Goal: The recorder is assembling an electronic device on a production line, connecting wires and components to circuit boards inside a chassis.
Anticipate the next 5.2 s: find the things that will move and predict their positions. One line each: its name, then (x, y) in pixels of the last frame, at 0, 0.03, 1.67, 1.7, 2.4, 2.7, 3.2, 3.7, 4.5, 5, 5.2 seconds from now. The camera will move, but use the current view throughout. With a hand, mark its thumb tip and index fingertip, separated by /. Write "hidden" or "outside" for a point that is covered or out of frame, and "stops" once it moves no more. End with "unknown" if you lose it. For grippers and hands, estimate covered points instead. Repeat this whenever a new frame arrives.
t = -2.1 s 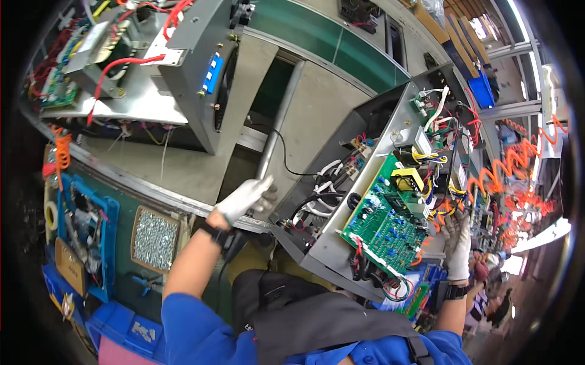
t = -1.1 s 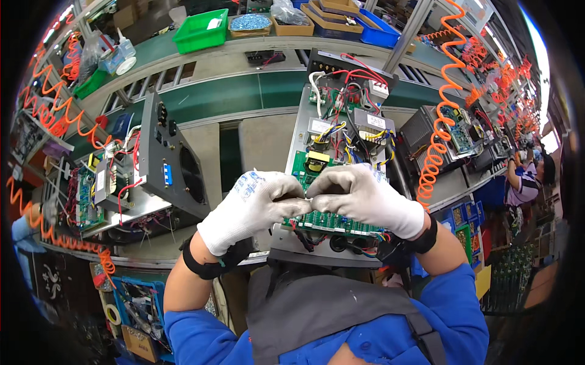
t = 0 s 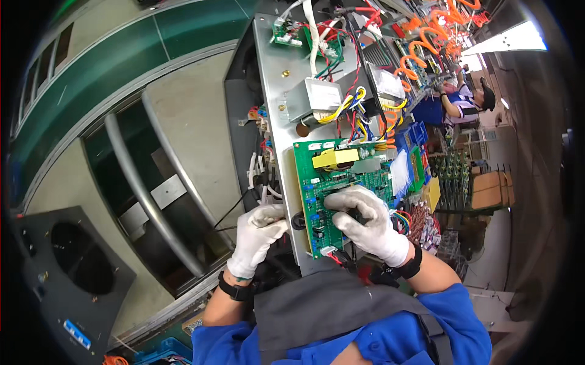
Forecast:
black cable with white connector: (232, 209) (233, 207) (221, 229) (220, 228) (218, 225) (218, 226) (221, 222) (220, 220) (221, 225) (326, 214) (328, 214)
left hand: (290, 224)/(289, 211) (288, 223)/(286, 210) (292, 225)/(302, 211) (291, 224)/(302, 211) (292, 217)/(299, 211) (305, 210)/(303, 218) (300, 210)/(302, 210) (302, 214)/(304, 212) (294, 215)/(284, 187) (299, 224)/(297, 202) (297, 223)/(295, 199)
right hand: (336, 217)/(332, 203) (336, 218)/(332, 203) (307, 228)/(307, 209) (307, 229)/(307, 210) (308, 223)/(304, 207) (308, 223)/(303, 205) (309, 227)/(304, 206) (308, 221)/(305, 203) (304, 226)/(305, 211) (382, 211)/(354, 197) (397, 197)/(374, 189)

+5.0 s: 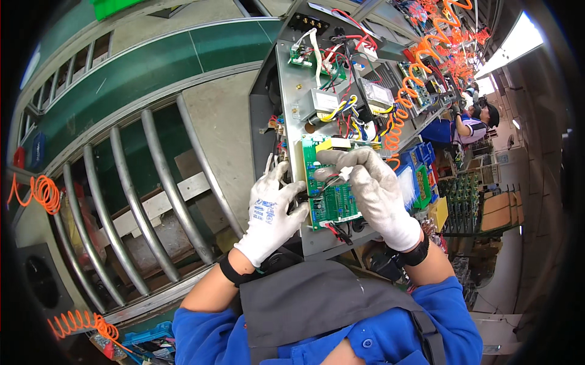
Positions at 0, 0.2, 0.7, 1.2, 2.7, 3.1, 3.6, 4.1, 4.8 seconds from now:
black cable with white connector: (322, 188) (325, 192) (322, 201) (321, 199) (356, 245) (368, 218) (343, 254) (327, 246) (321, 251)
left hand: (303, 206)/(301, 188) (301, 206)/(300, 186) (296, 204)/(303, 188) (292, 199)/(297, 190) (332, 253)/(337, 243) (320, 213)/(322, 190) (271, 206)/(277, 196) (295, 219)/(303, 205) (296, 239)/(303, 223)
right hand: (356, 168)/(338, 165) (374, 169)/(359, 168) (372, 190)/(352, 189) (369, 192)/(350, 190) (378, 247)/(367, 238) (419, 240)/(399, 235) (383, 288)/(389, 282) (355, 267)/(355, 261) (337, 216)/(334, 212)

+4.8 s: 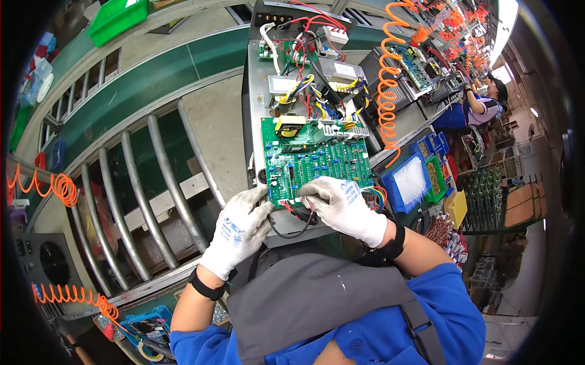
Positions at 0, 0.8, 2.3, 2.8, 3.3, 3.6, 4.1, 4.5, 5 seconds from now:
left hand: (266, 223)/(270, 206) (260, 220)/(265, 203) (264, 241)/(246, 230) (324, 342)/(308, 349) outside outside outside unknown
right hand: (308, 200)/(305, 196) (303, 206)/(300, 201) (370, 128)/(344, 97) (352, 345)/(272, 341) outside outside outside outside outside

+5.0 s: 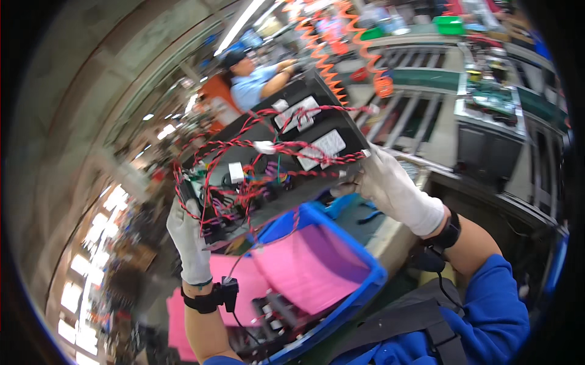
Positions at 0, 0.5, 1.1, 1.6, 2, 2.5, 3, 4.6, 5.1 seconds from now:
gray control panel with red wires: (270, 164) (435, 24) (469, 6) (488, 91) (492, 123) (494, 149) (504, 70) (499, 110) (510, 96)
left hand: (192, 197)/(192, 186) (401, 66)/(406, 70) (480, 26)/(488, 31) (440, 94)/(453, 106) (455, 115)/(451, 117) (449, 107)/(446, 100) (493, 73)/(496, 83) (491, 26)/(491, 20) (497, 119)/(506, 120)
right hand: (356, 156)/(337, 138) (482, 8)/(466, 8) unknown

